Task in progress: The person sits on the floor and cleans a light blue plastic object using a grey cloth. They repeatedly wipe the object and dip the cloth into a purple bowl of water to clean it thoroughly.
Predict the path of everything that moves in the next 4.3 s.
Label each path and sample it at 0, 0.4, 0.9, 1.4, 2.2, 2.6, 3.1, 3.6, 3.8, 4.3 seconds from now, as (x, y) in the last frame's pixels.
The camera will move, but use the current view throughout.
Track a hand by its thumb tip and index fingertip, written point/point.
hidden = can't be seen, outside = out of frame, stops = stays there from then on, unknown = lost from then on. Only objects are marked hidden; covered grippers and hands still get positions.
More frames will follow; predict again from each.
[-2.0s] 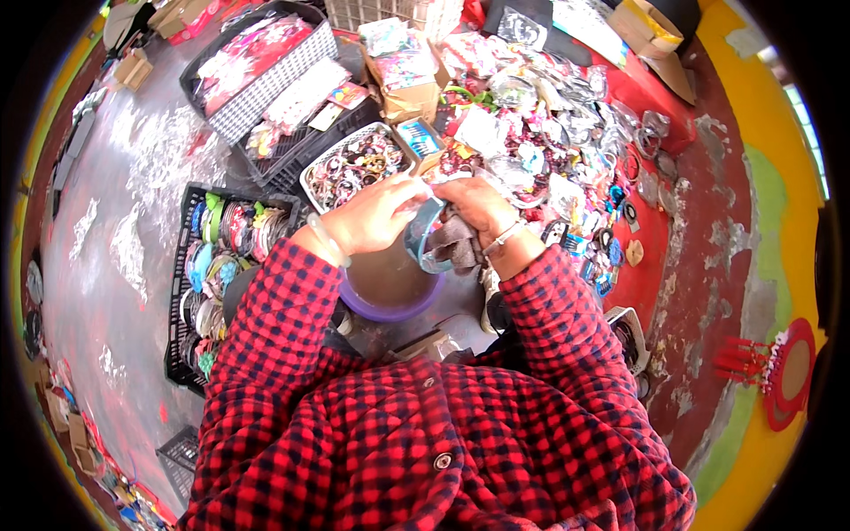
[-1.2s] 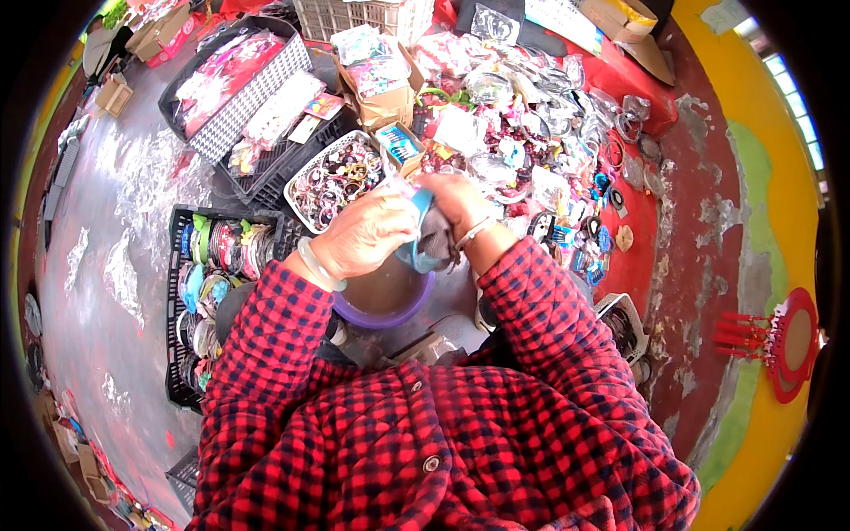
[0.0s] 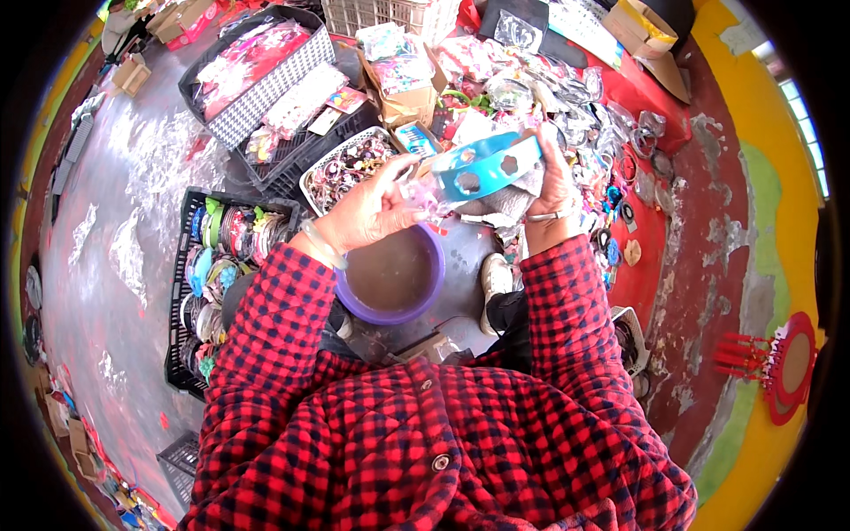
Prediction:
light blue plastic headband: (478, 170) (432, 159) (442, 150) (484, 190) (459, 188) (434, 181) (439, 179) (393, 144) (399, 156) (426, 217)
grey cloth: (505, 202) (458, 213) (453, 210) (518, 214) (501, 234) (458, 225) (467, 223) (475, 163) (496, 143) (415, 178)
clear plastic wrapper: (432, 186) (409, 155) (410, 156) (371, 161) (169, 158) hidden hidden hidden hidden hidden
left hand: (417, 211)/(420, 181) (415, 191)/(411, 174) (398, 182)/(403, 145) (327, 136)/(329, 127) (166, 179)/(161, 176) (166, 175)/(173, 172) (438, 214)/(451, 179) (395, 158)/(403, 141) (408, 173)/(414, 154) (436, 232)/(447, 217)
right hand: (542, 131)/(530, 131) (464, 157)/(452, 165) (477, 148)/(466, 155) (541, 151)/(531, 178) (489, 187)/(480, 197) (458, 175)/(438, 177) (461, 168)/(448, 174) (528, 129)/(516, 117) (535, 125)/(532, 112) (430, 176)/(416, 156)

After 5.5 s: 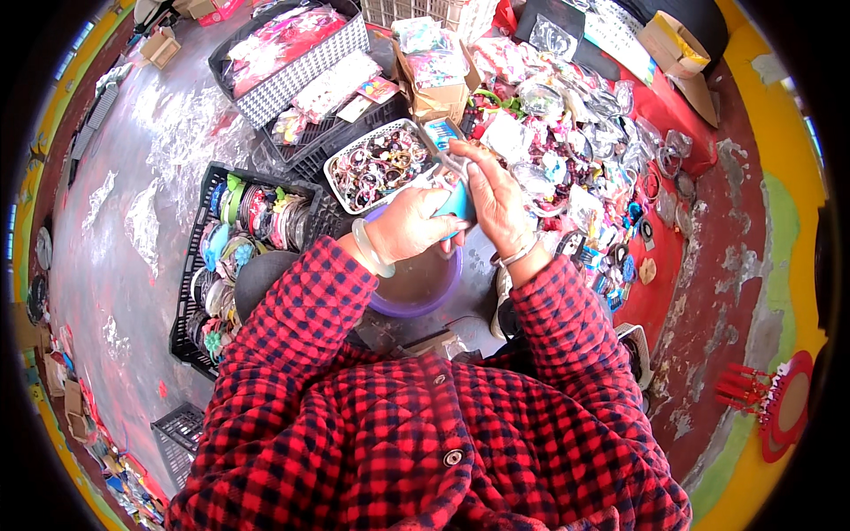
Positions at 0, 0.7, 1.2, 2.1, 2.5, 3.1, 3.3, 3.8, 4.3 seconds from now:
light blue plastic headband: (457, 202) (455, 208) (441, 160) (449, 228) (468, 153) (425, 153) (451, 150) stops
grey cloth: (450, 173) (453, 173) (523, 143) (457, 203) (499, 195) (436, 212) (458, 212) (451, 210) (448, 204)
left hand: (461, 222)/(465, 224) (459, 231)/(461, 234) (438, 191)/(443, 197) (444, 245)/(443, 250) (422, 150)/(416, 152) (410, 149)/(430, 156) (444, 169)/(455, 177) (437, 167)/(451, 180) (436, 167)/(447, 179)
right hand: (467, 174)/(455, 150) (467, 169)/(451, 154) (561, 131)/(542, 110) (462, 192)/(461, 198) (522, 138)/(500, 150) (432, 193)/(448, 189) (467, 159)/(470, 166) (462, 166)/(462, 173) (459, 169)/(460, 178)

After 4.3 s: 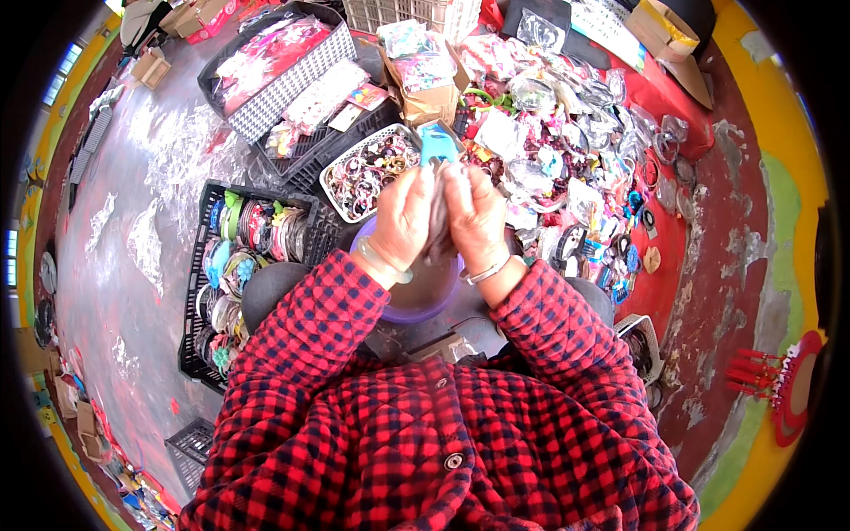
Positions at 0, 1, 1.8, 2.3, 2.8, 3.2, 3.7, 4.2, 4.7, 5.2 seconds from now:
light blue plastic headband: (438, 150) (441, 156) (415, 165) (428, 198) (423, 201) (427, 159) (428, 157) (430, 209) (436, 152) (420, 172)
grey cloth: (441, 210) (433, 213) (518, 153) (436, 174) (432, 181) (430, 186) (441, 175) (447, 177) (441, 184) (485, 167)
left hand: (425, 173)/(438, 184) (423, 171)/(433, 182) (406, 153)/(426, 143) (415, 167)/(433, 167) (420, 181)/(433, 171) (412, 165)/(433, 163) (419, 174)/(437, 167) (424, 176)/(444, 167) (421, 171)/(437, 161) (396, 153)/(422, 146)
right hand: (449, 174)/(451, 182) (445, 181)/(438, 179) (551, 128)/(535, 120) (440, 185)/(445, 167) (429, 193)/(446, 187) (429, 196)/(446, 188) (435, 185)/(455, 178) (441, 186)/(458, 177) (435, 192)/(451, 185) (515, 136)/(507, 131)

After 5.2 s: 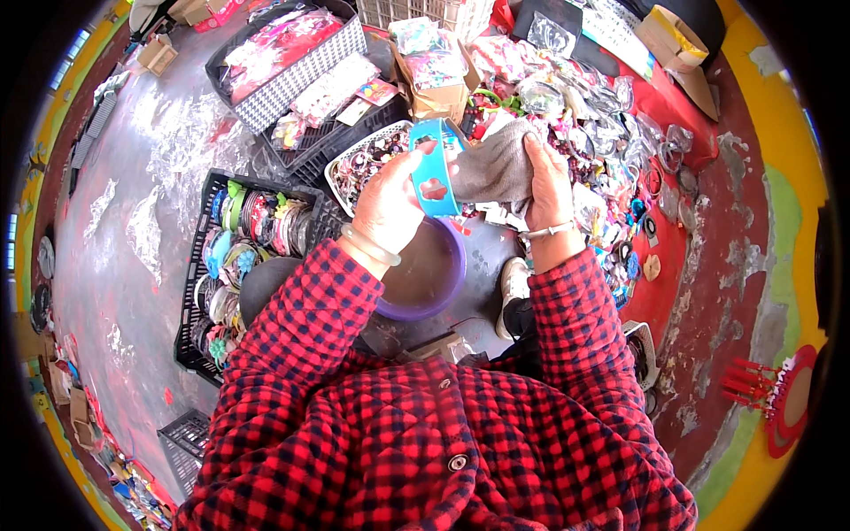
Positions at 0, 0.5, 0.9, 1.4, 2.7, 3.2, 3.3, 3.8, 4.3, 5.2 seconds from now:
light blue plastic headband: (432, 169) (416, 149) (437, 139) (425, 133) (446, 130) (484, 175) (482, 174) (479, 138) (485, 154) (462, 183)
grey cloth: (495, 167) (508, 152) (467, 182) (465, 183) (463, 176) (493, 192) (491, 190) (466, 190) (491, 197) (496, 169)
left hand: (409, 149)/(435, 143) (401, 148)/(415, 129) (437, 168)/(449, 146) (426, 155)/(438, 138) (434, 164)/(453, 149) (474, 206)/(488, 180) (473, 207)/(486, 173) (457, 188)/(469, 173) (471, 212)/(473, 202) (455, 188)/(457, 185)
right hand: (527, 137)/(519, 132) (549, 136)/(517, 118) (455, 184)/(467, 155) (458, 186)/(463, 164) (452, 191)/(472, 142) (507, 152)/(494, 149) (501, 152)/(492, 141) (473, 170)/(463, 155) (512, 150)/(497, 148) (486, 157)/(496, 141)

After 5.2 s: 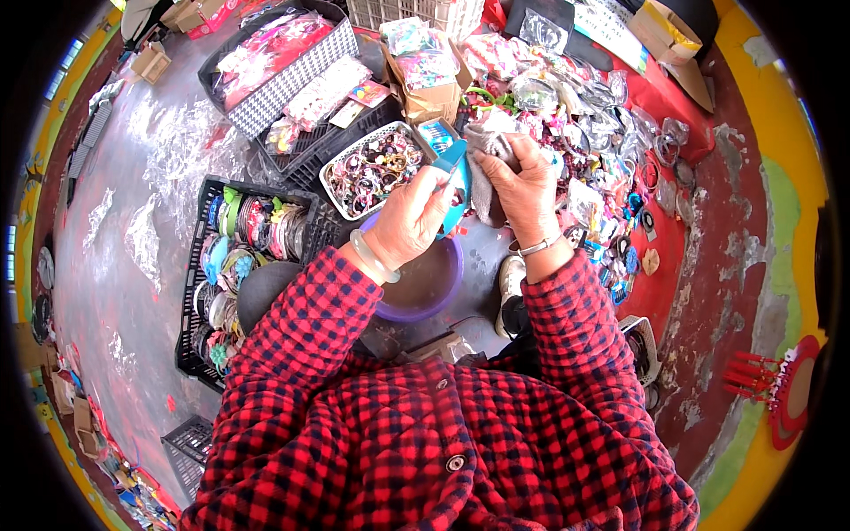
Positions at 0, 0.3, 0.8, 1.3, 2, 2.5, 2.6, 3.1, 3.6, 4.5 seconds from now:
light blue plastic headband: (454, 183) (445, 150) (443, 146) (454, 191) (409, 171) (310, 165) (313, 166) (343, 164) (364, 163) (367, 186)
grey cloth: (487, 169) (457, 187) (447, 206) (483, 174) (455, 192) (426, 256) (423, 255) (424, 254) (424, 268) (426, 262)
left hand: (447, 188)/(449, 185) (432, 177)/(433, 175) (427, 174)/(430, 174) (453, 199)/(460, 201) (395, 150)/(406, 155) (278, 143)/(303, 139) (281, 144)/(307, 140) (327, 155)/(342, 158) (350, 148)/(363, 150) (351, 153)/(364, 158)
right hand: (477, 156)/(487, 140) (451, 183)/(461, 171) (446, 191)/(454, 181) (476, 155)/(480, 144) (462, 167)/(453, 164) (443, 244)/(439, 228) (445, 250)/(441, 242) (432, 290)/(420, 267) (428, 255)/(429, 253) (426, 251)/(426, 248)

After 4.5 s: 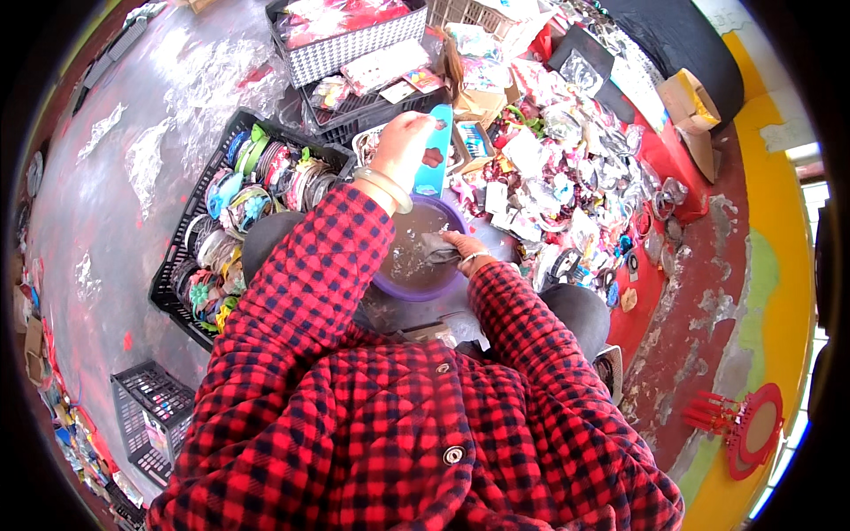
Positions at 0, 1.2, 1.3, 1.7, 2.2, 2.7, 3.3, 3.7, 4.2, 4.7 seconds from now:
light blue plastic headband: (434, 151) (432, 152) (435, 148) (435, 148) (433, 149) (430, 154) (427, 142) (436, 145) (427, 133) (441, 119)
grey cloth: (440, 247) (443, 242) (442, 245) (443, 236) (440, 230) (439, 230) (438, 227) (444, 231) (451, 235) (448, 248)
left hand: (432, 118)/(439, 126) (408, 117)/(431, 121) (412, 115)/(436, 121) (410, 112)/(439, 121) (406, 113)/(436, 120) (401, 114)/(430, 119) (408, 118)/(433, 123) (415, 109)/(441, 116) (395, 95)/(440, 108) (385, 89)/(456, 102)
right hand: (442, 236)/(442, 234) (436, 233)/(435, 229) (434, 238)/(432, 232) (431, 232)/(432, 230) (431, 215)/(430, 230) (427, 223)/(426, 229) (425, 221)/(424, 226) (448, 220)/(437, 210) (447, 223)/(437, 202) (434, 239)/(431, 227)

